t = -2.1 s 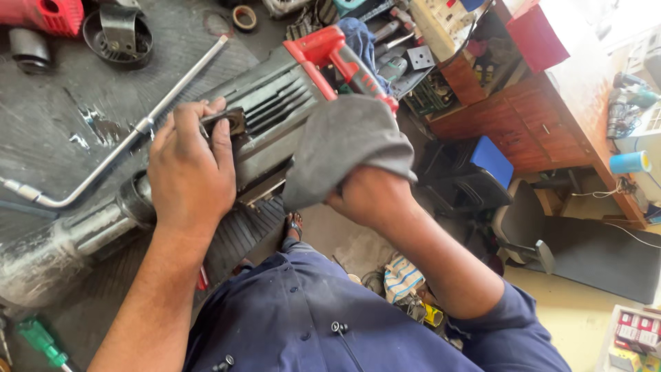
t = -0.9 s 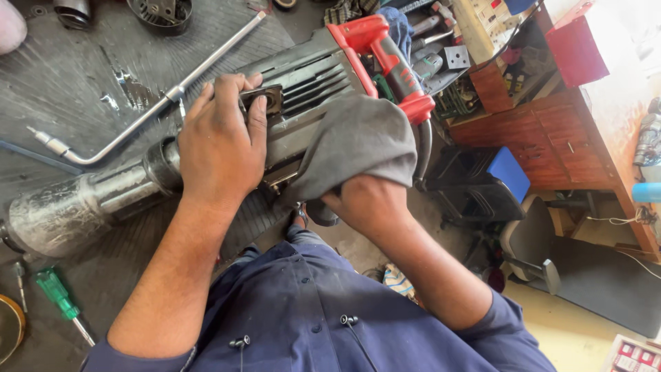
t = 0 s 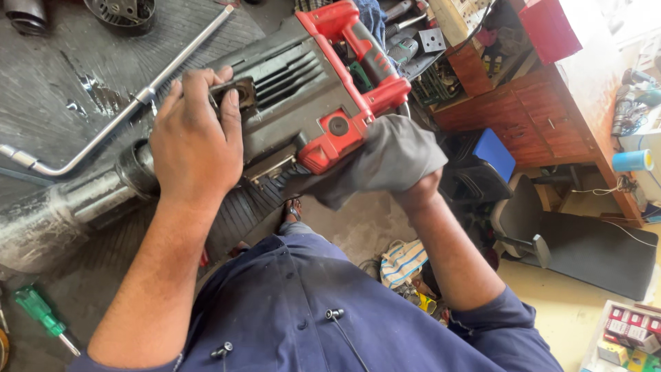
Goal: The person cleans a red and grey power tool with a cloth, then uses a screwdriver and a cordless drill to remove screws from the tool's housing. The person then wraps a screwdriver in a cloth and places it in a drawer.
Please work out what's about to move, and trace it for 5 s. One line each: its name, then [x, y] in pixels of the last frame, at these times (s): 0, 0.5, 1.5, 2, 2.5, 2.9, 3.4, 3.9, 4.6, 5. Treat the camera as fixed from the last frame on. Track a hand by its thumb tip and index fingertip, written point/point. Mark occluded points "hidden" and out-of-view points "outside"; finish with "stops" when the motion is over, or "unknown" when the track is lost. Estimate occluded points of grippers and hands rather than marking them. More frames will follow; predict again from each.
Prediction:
grey cloth: [384, 160] [376, 121] [489, 136] [431, 190] [383, 231] [267, 304] [399, 296] [409, 293] [443, 206] [506, 166]
small dark rectangular cover: [236, 94] [244, 89] [357, 161] [417, 190] [365, 207] [328, 232] [433, 236] [442, 251] [478, 164] [531, 134]
blue toothbrush: hidden hidden outside outside outside outside outside [161, 182] [347, 214] [311, 182]
left hand: [233, 93]/[216, 83] [243, 86]/[226, 84] [369, 142]/[359, 127] [469, 229]/[469, 212] [401, 298]/[346, 245] outside/[433, 348] outside unknown
right hand: [359, 138]/[371, 130] [366, 162]/[364, 104] [479, 127]/[478, 109] [426, 210]/[405, 175] [382, 235]/[367, 213] [322, 292]/[300, 289] [457, 258]/[419, 261] [437, 277]/[400, 266] [482, 185]/[462, 174] [487, 160]/[491, 172]

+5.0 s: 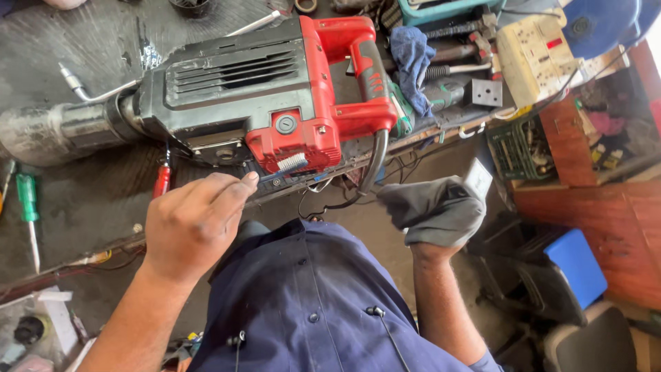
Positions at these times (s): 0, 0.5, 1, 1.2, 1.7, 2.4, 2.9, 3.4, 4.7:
grey cloth: [436, 212] [417, 185] [414, 130] [412, 124] [404, 120] stops
small dark rectangular cover: [477, 181] [443, 153] [418, 89] [413, 86] stops
blue toothbrush: [271, 175] [242, 162] [206, 125] [244, 128] [248, 126] [257, 122] [262, 135] [284, 149] [256, 124]
left hand: [238, 184]/[249, 177] [234, 177]/[242, 164] [204, 147]/[196, 144] [228, 145]/[221, 135] [220, 124]/[226, 115] [234, 130]/[241, 130] [240, 140]/[240, 130] [250, 147]/[254, 138] [233, 144]/[243, 135]
right hand: [412, 195]/[417, 213] [415, 162]/[402, 174] [409, 113]/[389, 93] [399, 110]/[380, 94] [398, 101]/[381, 93] [397, 101]/[385, 95] stops

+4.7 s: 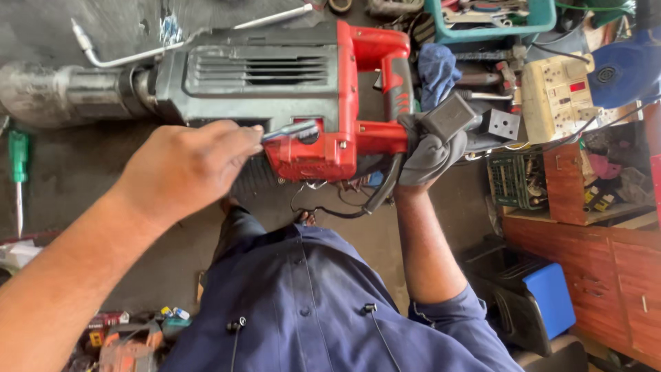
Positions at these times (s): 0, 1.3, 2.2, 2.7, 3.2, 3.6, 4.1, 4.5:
grey cloth: [432, 155] [427, 154] [284, 276] [174, 248] [216, 137] [209, 154] [235, 132] [235, 137]
small dark rectangular cover: [449, 118] [446, 118] [344, 239] [168, 197] [179, 52] [197, 48] [192, 35] [198, 39]
blue toothbrush: [277, 134] [256, 165] [85, 156] [73, 161] stops
left hand: [252, 158]/[265, 151] [226, 174]/[234, 155] [58, 182]/[58, 174] [157, 236]/[177, 179] [180, 76]/[181, 24] [194, 80]/[199, 19] [191, 72]/[196, 15] [193, 73]/[200, 17]
right hand: [431, 135]/[415, 120] [435, 129]/[412, 119] [255, 250]/[275, 244] [134, 247]/[149, 216] [212, 218]/[218, 156] [229, 175]/[218, 136] [260, 145]/[254, 115] [236, 171]/[235, 133]

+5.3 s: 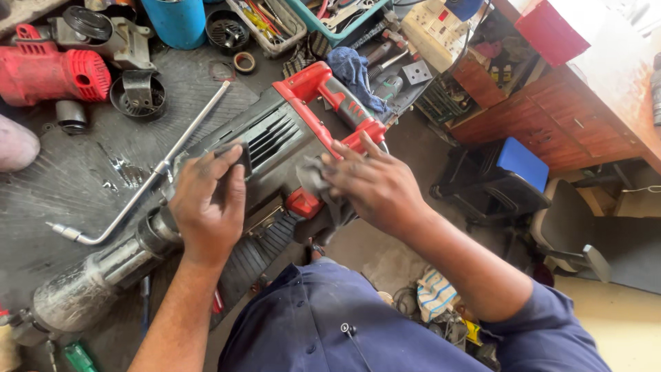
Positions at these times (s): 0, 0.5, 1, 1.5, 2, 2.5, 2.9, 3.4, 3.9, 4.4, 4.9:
grey cloth: [322, 196] [358, 212] [421, 180] [408, 143] [389, 148] [387, 148] [390, 141] [344, 232] [322, 248] [276, 247] [275, 61]
small dark rectangular cover: [236, 158] [232, 143] [344, 173] [347, 163] [342, 159] [334, 168] stops
left hand: [240, 165]/[232, 145] [256, 161]/[222, 125] [361, 196]/[340, 160] [358, 179]/[348, 154] [353, 176]/[341, 152] [370, 185]/[327, 144] [374, 198]/[331, 165] [350, 288]/[310, 254] [344, 307]/[312, 249] [345, 326]/[323, 275] [346, 89]/[313, 66]
right hand: [339, 186]/[330, 174] [385, 199]/[374, 193] [445, 141]/[444, 134] [392, 102]/[380, 90] [371, 99]/[349, 102] [373, 97]/[354, 101] [388, 78]/[378, 72] [371, 224]/[351, 173] [299, 241]/[300, 210] [365, 339]/[305, 236] [426, 91]/[416, 89]

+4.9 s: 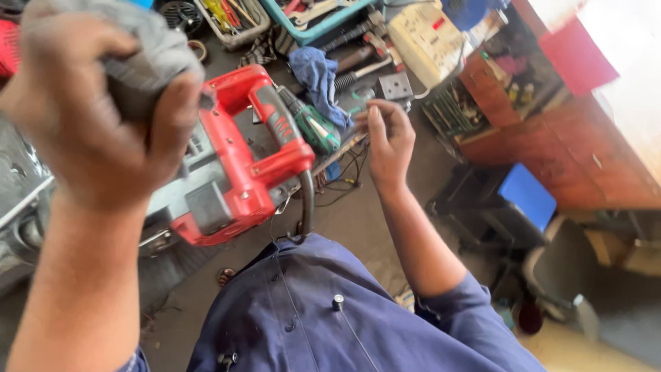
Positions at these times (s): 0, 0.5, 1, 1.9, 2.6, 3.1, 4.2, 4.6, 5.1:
grey cloth: [139, 57] [207, 126] stops
blue rag: [316, 77] [324, 73] [267, 253] outside outside [215, 341] [247, 344] [228, 347] [221, 322]
left hand: [185, 110]/[143, 74] [211, 149]/[146, 101] [322, 239]/[296, 198] outside outside outside/[220, 362] outside outside outside
right hand: [370, 111]/[363, 107] [334, 60]/[337, 53] [311, 220]/[309, 198] outside/[210, 365] outside [227, 313]/[189, 337] [242, 310]/[229, 327] outside/[185, 359] [279, 324]/[203, 328]

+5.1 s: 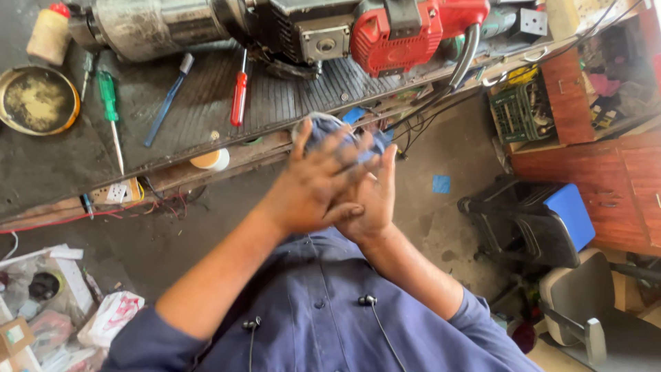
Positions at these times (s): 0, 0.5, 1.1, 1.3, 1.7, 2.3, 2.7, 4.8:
blue rag: [341, 139] [338, 131] [169, 120] [165, 63] stops
red-handled screwdriver: [240, 98] [240, 98] [240, 98] [246, 91] [309, 192] [344, 147] [361, 151] [298, 186]
left hand: [359, 202]/[355, 160] [332, 155]/[334, 130] [152, 90]/[171, 109] [209, 93]/[199, 81] [239, 135]/[254, 134] [243, 66]/[268, 111] [320, 106]/[313, 99] unknown
right hand: [397, 154]/[320, 142] [368, 136]/[346, 103] [228, 115]/[255, 96] [239, 111]/[259, 86] [318, 199]/[319, 189] [342, 158]/[347, 147] [349, 163]/[345, 158] [290, 198]/[291, 182]

